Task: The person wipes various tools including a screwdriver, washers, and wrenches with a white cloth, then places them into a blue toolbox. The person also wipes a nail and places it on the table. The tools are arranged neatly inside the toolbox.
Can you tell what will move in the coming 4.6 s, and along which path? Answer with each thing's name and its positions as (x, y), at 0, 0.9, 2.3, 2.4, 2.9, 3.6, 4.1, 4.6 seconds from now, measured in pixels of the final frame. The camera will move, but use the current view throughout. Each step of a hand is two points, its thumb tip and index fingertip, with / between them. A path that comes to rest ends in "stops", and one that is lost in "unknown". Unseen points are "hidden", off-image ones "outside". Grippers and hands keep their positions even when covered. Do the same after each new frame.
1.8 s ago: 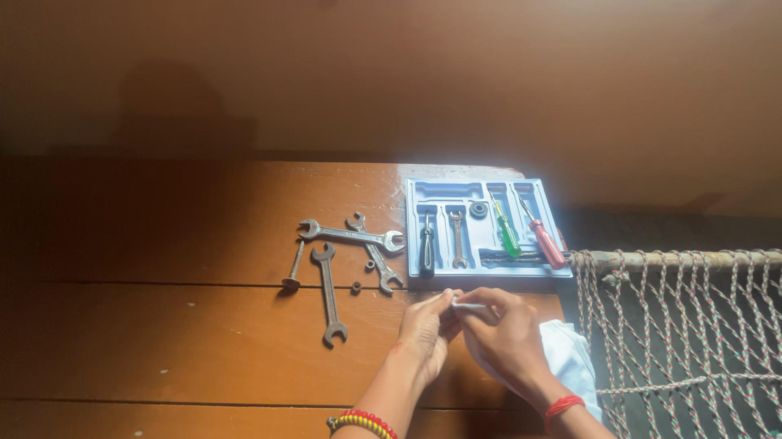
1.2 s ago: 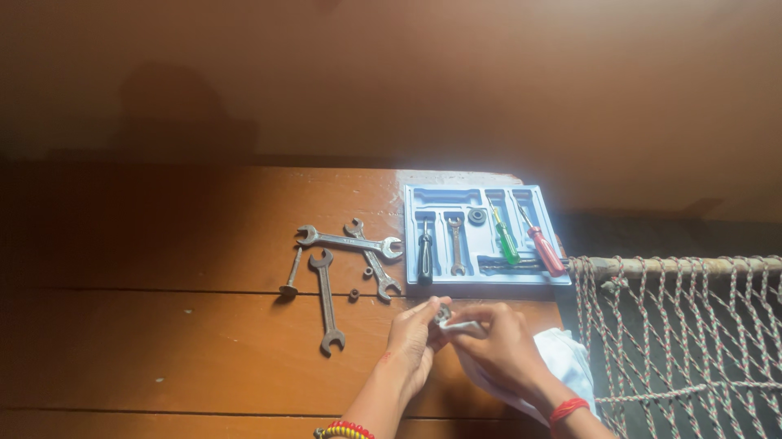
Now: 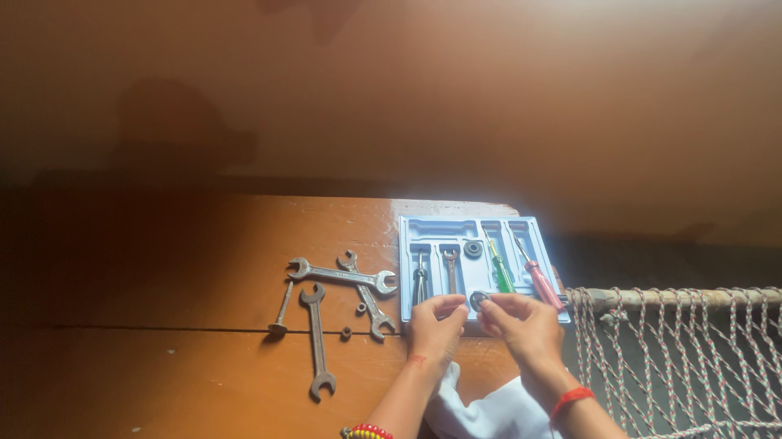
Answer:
white cloth: (499, 412) (499, 412) (499, 412) (499, 412) (499, 412) outside outside (556, 437)
round shiny metal washer: (479, 300) (479, 279) stops
small metal nut: (346, 333) (346, 333) (346, 333) (346, 333) (360, 335) (378, 338) hidden hidden
left hand: (464, 309)/(462, 300) (476, 306)/(474, 296) (462, 289)/(470, 288) (432, 287)/(438, 286) (361, 331)/(364, 316) (375, 327)/(374, 320) (433, 363)/(441, 360) (431, 354)/(439, 350)
right hand: (485, 304)/(485, 299) (490, 292)/(488, 292) (498, 296)/(484, 255) (485, 289)/(486, 262) (430, 338)/(434, 336) (439, 391)/(436, 364) (443, 374)/(446, 363) (445, 368)/(444, 360)

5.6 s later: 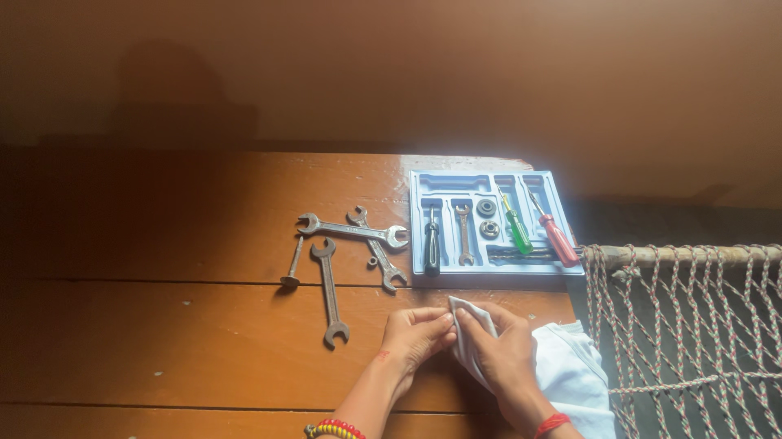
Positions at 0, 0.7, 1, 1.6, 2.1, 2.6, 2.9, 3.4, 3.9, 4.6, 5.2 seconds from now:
white cloth: (560, 372) (563, 375) (561, 375) (560, 372) (563, 371) (563, 373) (560, 372) (564, 371) (560, 367) (445, 349) (445, 349)
small metal nut: hidden hidden hidden hidden (455, 313) hidden hidden hidden (455, 313) (457, 258) (434, 224)
left hand: (450, 317)/(454, 317) (451, 313)/(458, 310) (446, 311)/(453, 306) (444, 306)/(451, 304) (450, 310)/(457, 305) (451, 320)/(449, 313) (449, 317)/(452, 310) (450, 317)/(450, 313) (452, 308)/(446, 306) (427, 267)/(426, 261) (438, 276)/(421, 259)
right hand: (461, 314)/(461, 309) (467, 317)/(464, 310) (463, 318)/(461, 307) (458, 316)/(454, 313) (469, 311)/(468, 310) (466, 316)/(463, 312) (461, 318)/(458, 311) (466, 317)/(461, 313) (457, 320)/(462, 297) (452, 266)/(462, 258) (435, 231)/(441, 221)

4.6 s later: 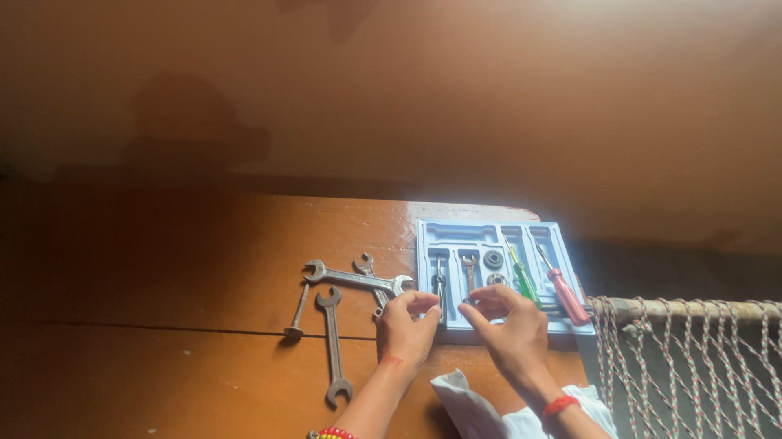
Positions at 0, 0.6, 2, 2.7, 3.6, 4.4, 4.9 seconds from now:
white cloth: (507, 418) (507, 418) (507, 418) (507, 418) (588, 436) outside outside
small metal nut: (469, 301) (445, 263) (437, 255) stops
left hand: (437, 307)/(435, 300) (448, 315)/(431, 296) (410, 307)/(399, 302) (366, 306)/(364, 315) (445, 334)/(446, 336) (481, 355)/(483, 353) (470, 345)/(474, 339)
right hand: (463, 307)/(473, 299) (445, 269)/(451, 258) (455, 270)/(450, 265) (475, 331)/(471, 325) (488, 374)/(496, 361) (495, 362)/(495, 351) (498, 360)/(495, 355)

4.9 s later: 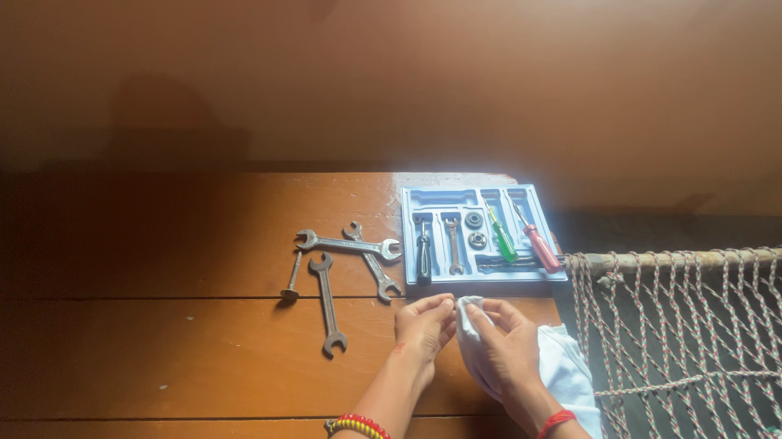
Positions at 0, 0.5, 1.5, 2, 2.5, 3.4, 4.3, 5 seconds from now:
white cloth: (557, 372) (553, 369) (550, 371) (554, 367) (545, 363) (428, 343) stops
small metal nut: hidden hidden hidden (456, 312) (448, 295) (433, 262) (430, 225) (430, 227)
left hand: (449, 302)/(452, 297) (456, 308)/(461, 303) (451, 313)/(459, 316) (450, 312)/(455, 306) (445, 308)/(447, 303) (429, 266)/(428, 264) (421, 267)/(416, 247) (427, 274)/(419, 251)
right hand: (473, 309)/(470, 308) (461, 305)/(469, 302) (459, 320)/(461, 318) (475, 311)/(477, 309) (458, 317)/(460, 315) (434, 270)/(436, 259) (428, 231)/(433, 223) (429, 233)/(431, 225)

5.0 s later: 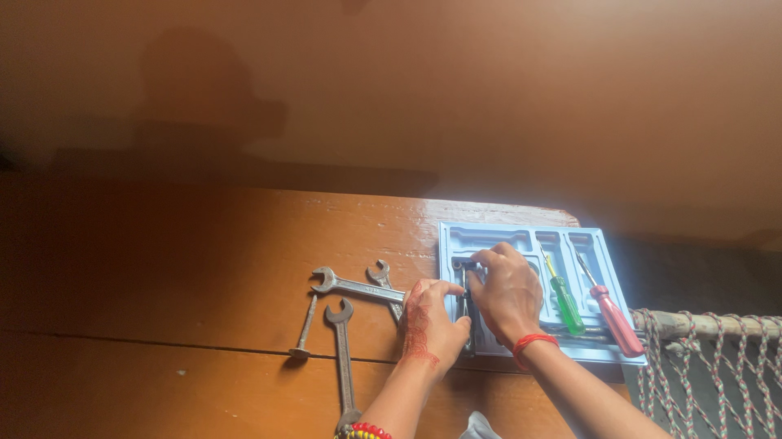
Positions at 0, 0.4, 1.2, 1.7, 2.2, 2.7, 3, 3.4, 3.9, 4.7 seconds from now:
white cloth: (480, 428) (480, 428) (480, 428) (480, 428) (480, 428) outside outside outside outside outside
large silver open-ended wrench: (369, 290) (369, 290) (353, 299) (358, 304) (382, 308) (420, 313) (475, 361) (492, 403) (495, 407) (481, 396)
left hand: (467, 320)/(458, 292) (441, 319)/(439, 300) (377, 328)/(386, 311) (370, 326)/(378, 307) (352, 288)/(357, 277) (397, 248)/(409, 284) (444, 299)/(461, 323) (452, 366)/(462, 368) (448, 377)/(465, 390) (424, 371)/(439, 372)
right hand: (470, 272)/(473, 262) (470, 269)/(474, 269) (442, 302)/(447, 301) (468, 336)/(469, 329) (495, 368)/(501, 376) outside/(484, 412) (553, 411)/(560, 385) (532, 417)/(534, 379) (504, 425)/(486, 385) (535, 435)/(516, 375)

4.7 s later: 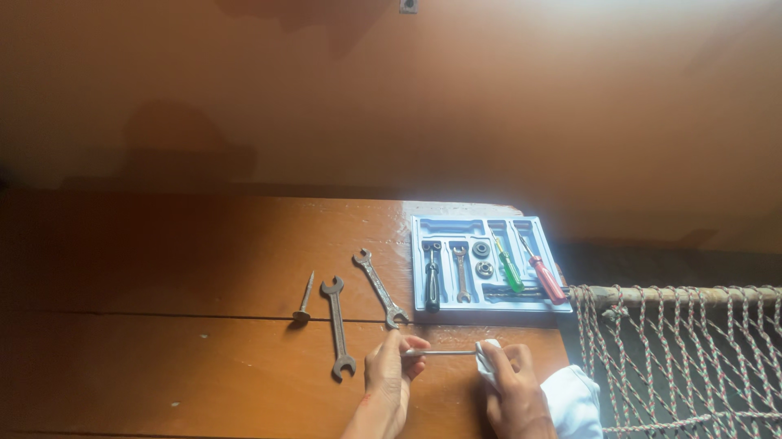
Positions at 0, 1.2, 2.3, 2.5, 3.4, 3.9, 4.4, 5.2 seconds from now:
large silver open-ended wrench: (450, 352) (461, 351) (419, 346) (419, 379) (434, 387) (419, 371) (422, 352) (455, 245)
left hand: (404, 340)/(417, 341) (425, 360)/(423, 343) (392, 297)/(407, 314) (422, 324)/(415, 327) (457, 362)/(468, 356) (441, 335)/(434, 326) (454, 330)/(437, 308) (423, 247)/(422, 243)
right hand: (499, 392)/(483, 341) (518, 379)/(501, 338) (494, 367)/(494, 365) (496, 370)/(492, 354) (481, 364)/(456, 335) (488, 381)/(478, 351) (473, 329)/(461, 337) (510, 251)/(505, 257)

